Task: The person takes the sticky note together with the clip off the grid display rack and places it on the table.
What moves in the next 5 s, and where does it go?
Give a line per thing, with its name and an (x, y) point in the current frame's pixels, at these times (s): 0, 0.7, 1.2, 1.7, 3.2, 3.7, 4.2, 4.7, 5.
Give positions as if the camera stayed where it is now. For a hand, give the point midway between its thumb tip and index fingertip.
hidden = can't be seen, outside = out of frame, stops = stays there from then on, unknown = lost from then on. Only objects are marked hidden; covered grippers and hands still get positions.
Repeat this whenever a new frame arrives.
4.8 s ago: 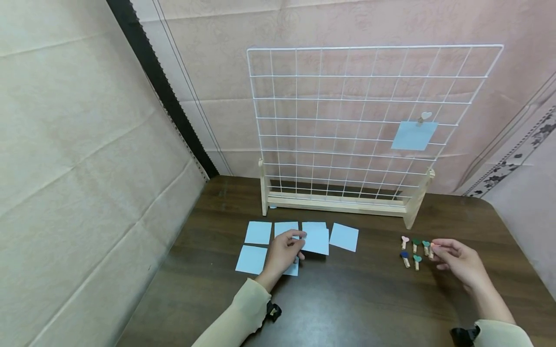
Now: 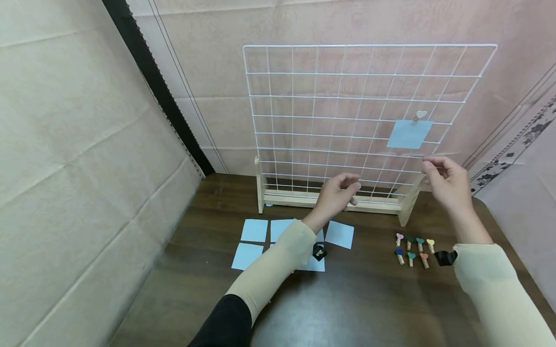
light blue sticky note: (409, 134) (409, 134) (409, 134) (409, 134) (391, 147) (379, 153) (373, 166) (373, 175) (368, 181)
wooden clip with pale pink heart: (419, 116) (419, 116) (419, 116) (418, 116) (428, 129) (425, 141) (436, 156) (432, 175) (435, 189)
left hand: (357, 181) (373, 159) (382, 150) (388, 141) (373, 148) (362, 156) (356, 165) (356, 173) (351, 180)
right hand: (422, 162) (429, 130) (427, 117) (420, 111) (429, 122) (423, 134) (433, 150) (429, 169) (432, 183)

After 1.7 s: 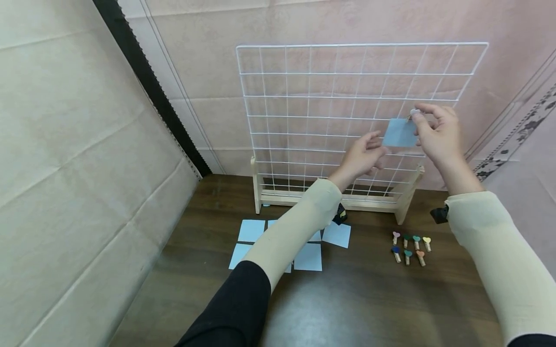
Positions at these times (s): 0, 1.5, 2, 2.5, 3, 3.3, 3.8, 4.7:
light blue sticky note: (401, 133) (386, 146) (374, 152) (368, 165) (368, 174) (364, 180) (355, 186) (350, 211)
wooden clip with pale pink heart: (413, 115) (423, 127) (420, 140) (431, 154) (427, 173) (430, 187) (432, 200) (434, 218)
left hand: (383, 139) (368, 147) (357, 155) (351, 164) (352, 172) (347, 179) (340, 187) (335, 212)
right hand: (414, 109) (423, 121) (418, 133) (428, 149) (424, 167) (427, 181) (432, 193) (432, 212)

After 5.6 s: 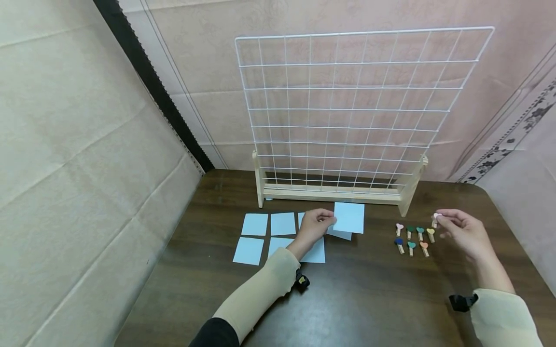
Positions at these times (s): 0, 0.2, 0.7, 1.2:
light blue sticky note: (349, 218) (347, 224) (344, 231) (343, 240)
wooden clip with pale pink heart: (435, 220) (437, 224) (440, 234) (439, 241)
left hand: (335, 218) (334, 224) (331, 231) (329, 235)
right hand: (433, 216) (432, 220) (437, 231) (437, 237)

